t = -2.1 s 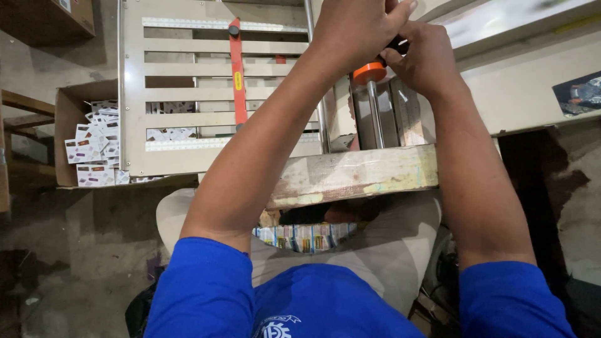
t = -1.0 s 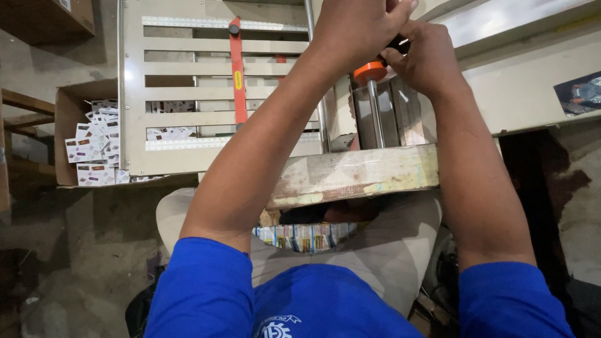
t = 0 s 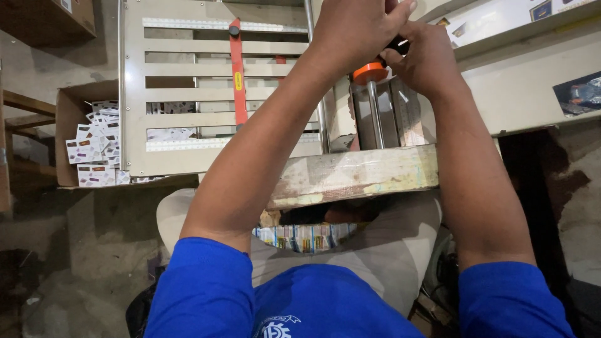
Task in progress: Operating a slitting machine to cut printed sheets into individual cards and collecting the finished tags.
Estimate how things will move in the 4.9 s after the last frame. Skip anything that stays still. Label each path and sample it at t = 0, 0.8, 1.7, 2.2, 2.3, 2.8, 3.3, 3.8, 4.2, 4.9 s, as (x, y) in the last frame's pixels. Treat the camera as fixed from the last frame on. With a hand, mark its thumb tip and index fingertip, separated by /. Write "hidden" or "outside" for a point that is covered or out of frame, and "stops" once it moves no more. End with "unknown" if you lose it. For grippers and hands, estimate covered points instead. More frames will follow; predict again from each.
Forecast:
left hand: (409, 6)/(393, 28) (407, 6)/outside (407, 6)/(398, 4) (408, 6)/(392, 17) (409, 7)/(393, 18) (408, 8)/(392, 24) (408, 8)/(396, 28) (403, 3)/(398, 19) stops

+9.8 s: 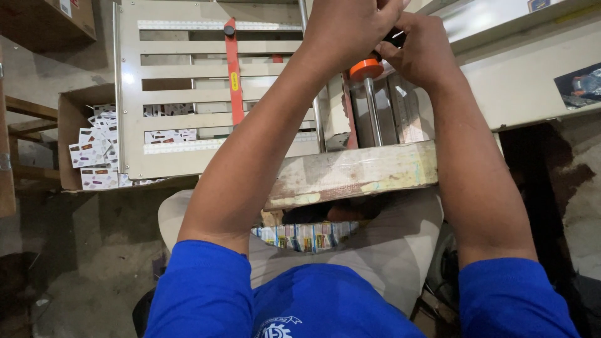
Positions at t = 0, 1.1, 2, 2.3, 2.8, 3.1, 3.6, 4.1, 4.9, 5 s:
left hand: outside/(387, 21) outside/(387, 18) outside/(385, 18) outside/(385, 19) outside/(383, 16) (394, 2)/(384, 20) outside/(382, 16) (393, 5)/(383, 20) stops

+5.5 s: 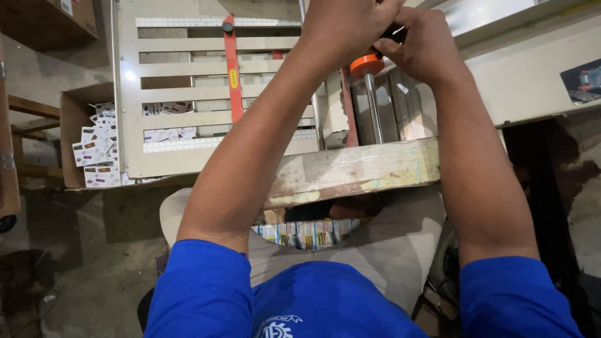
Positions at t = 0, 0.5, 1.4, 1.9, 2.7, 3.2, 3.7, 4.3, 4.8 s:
left hand: outside/(380, 14) outside/(382, 11) (391, 0)/(381, 13) (389, 3)/(383, 14) (391, 6)/(386, 16) (392, 7)/(385, 14) (392, 3)/(388, 15) outside outside
right hand: (384, 46)/(383, 26) (382, 45)/(381, 26) (381, 44)/(382, 27) (382, 45)/(382, 26) (381, 46)/(381, 29) (382, 48)/(380, 27) (381, 45)/(380, 29) (382, 45)/(392, 43) (383, 46)/(389, 37)

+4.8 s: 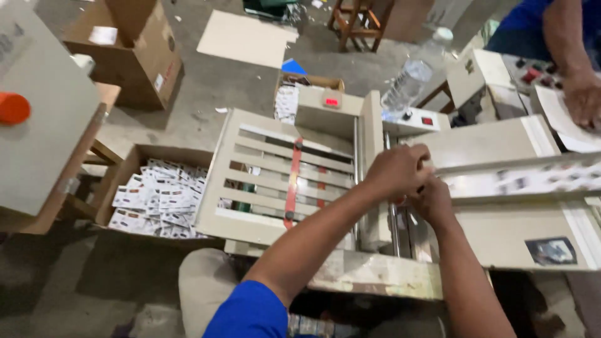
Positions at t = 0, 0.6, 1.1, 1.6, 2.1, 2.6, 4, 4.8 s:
left hand: (426, 170)/(423, 161) (430, 175)/(425, 177) (448, 186)/(440, 173) (426, 197)/(417, 189) (411, 186)/(404, 176) (421, 187)/(420, 181) (445, 196)/(442, 187) (451, 195)/(443, 186)
right hand: (409, 193)/(413, 188) (415, 191)/(416, 183) (428, 202)/(425, 192) (428, 215)/(422, 207) (421, 211)/(416, 200) (422, 210)/(417, 202) (425, 206)/(419, 198) (425, 209)/(423, 196)

